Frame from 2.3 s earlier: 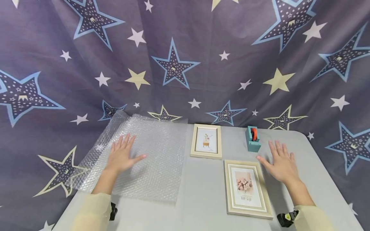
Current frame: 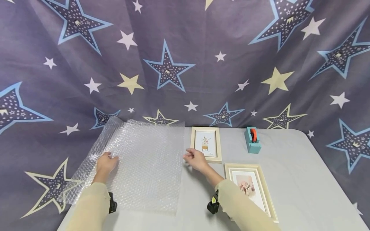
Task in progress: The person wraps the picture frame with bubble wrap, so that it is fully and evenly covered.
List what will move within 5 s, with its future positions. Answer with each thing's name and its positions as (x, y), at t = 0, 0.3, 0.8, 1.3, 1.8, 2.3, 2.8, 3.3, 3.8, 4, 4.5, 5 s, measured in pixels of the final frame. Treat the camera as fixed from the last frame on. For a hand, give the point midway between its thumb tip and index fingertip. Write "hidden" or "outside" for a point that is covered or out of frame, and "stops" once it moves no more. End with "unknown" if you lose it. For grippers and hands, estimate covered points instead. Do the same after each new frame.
clear bubble wrap sheet: (147, 164) (146, 164) (146, 165) (151, 158) (155, 156) (156, 158) (156, 159) stops
left hand: (110, 154) (110, 155) (108, 158) (112, 143) (120, 135) (124, 137) (125, 136) (148, 139) (193, 154) (207, 161) (221, 171) (220, 166)
right hand: (181, 153) (176, 157) (177, 160) (180, 166) (181, 173) (180, 173) (183, 172) (207, 165) (245, 163) (256, 164) (258, 173) (257, 170)

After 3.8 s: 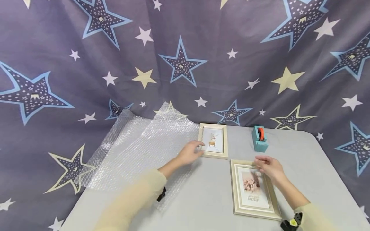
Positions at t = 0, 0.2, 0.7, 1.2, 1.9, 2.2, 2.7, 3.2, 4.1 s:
large picture frame with flower print: (254, 188) (254, 188) (254, 188) (251, 183) (246, 178) (245, 177) (241, 170) (228, 163) (197, 158)
left hand: (200, 148) (214, 156) (227, 166) (227, 162) (223, 157) (222, 158) (219, 160) (205, 153) (177, 150)
right hand: (252, 159) (262, 161) (264, 171) (263, 167) (260, 164) (257, 161) (252, 154) (242, 149) (211, 156)

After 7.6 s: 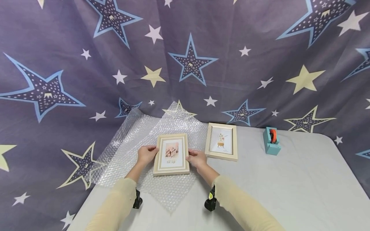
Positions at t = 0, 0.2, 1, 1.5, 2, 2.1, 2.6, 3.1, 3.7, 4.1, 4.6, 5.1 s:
left hand: (154, 148) (154, 148) (151, 142) (156, 153) (155, 156) (155, 156) (154, 156) (153, 149) (156, 157) stops
right hand: (183, 154) (183, 154) (190, 153) (193, 166) (188, 177) (187, 179) (182, 180) (181, 166) (184, 166) (184, 165) (178, 163) (178, 169)

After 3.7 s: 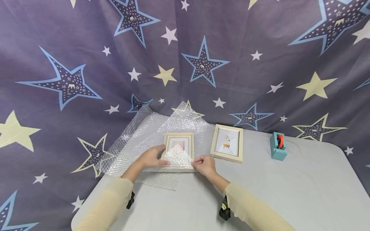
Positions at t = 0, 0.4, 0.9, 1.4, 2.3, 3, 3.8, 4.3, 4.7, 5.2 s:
left hand: (164, 153) (164, 155) (164, 155) (164, 155) (163, 128) (168, 122) (181, 121) (177, 145) (174, 157) (176, 158)

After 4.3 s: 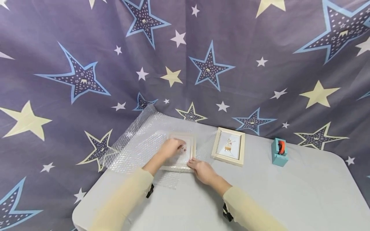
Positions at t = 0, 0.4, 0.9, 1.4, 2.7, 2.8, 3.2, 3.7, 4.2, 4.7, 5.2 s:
left hand: (180, 145) (176, 157) (179, 159) (179, 160) (179, 161) (178, 161) (178, 161) (179, 161) (175, 152) stops
right hand: (186, 165) (186, 166) (186, 166) (198, 152) (197, 142) (193, 142) (181, 147) (178, 153) (179, 155) (185, 150) (183, 156)

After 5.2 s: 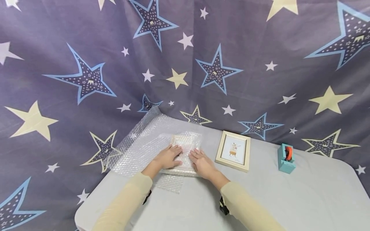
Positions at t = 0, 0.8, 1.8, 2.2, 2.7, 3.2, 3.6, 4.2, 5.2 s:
left hand: (179, 156) (142, 146) (152, 138) (174, 140) (187, 152) (185, 155) (181, 150) (171, 159) (177, 145)

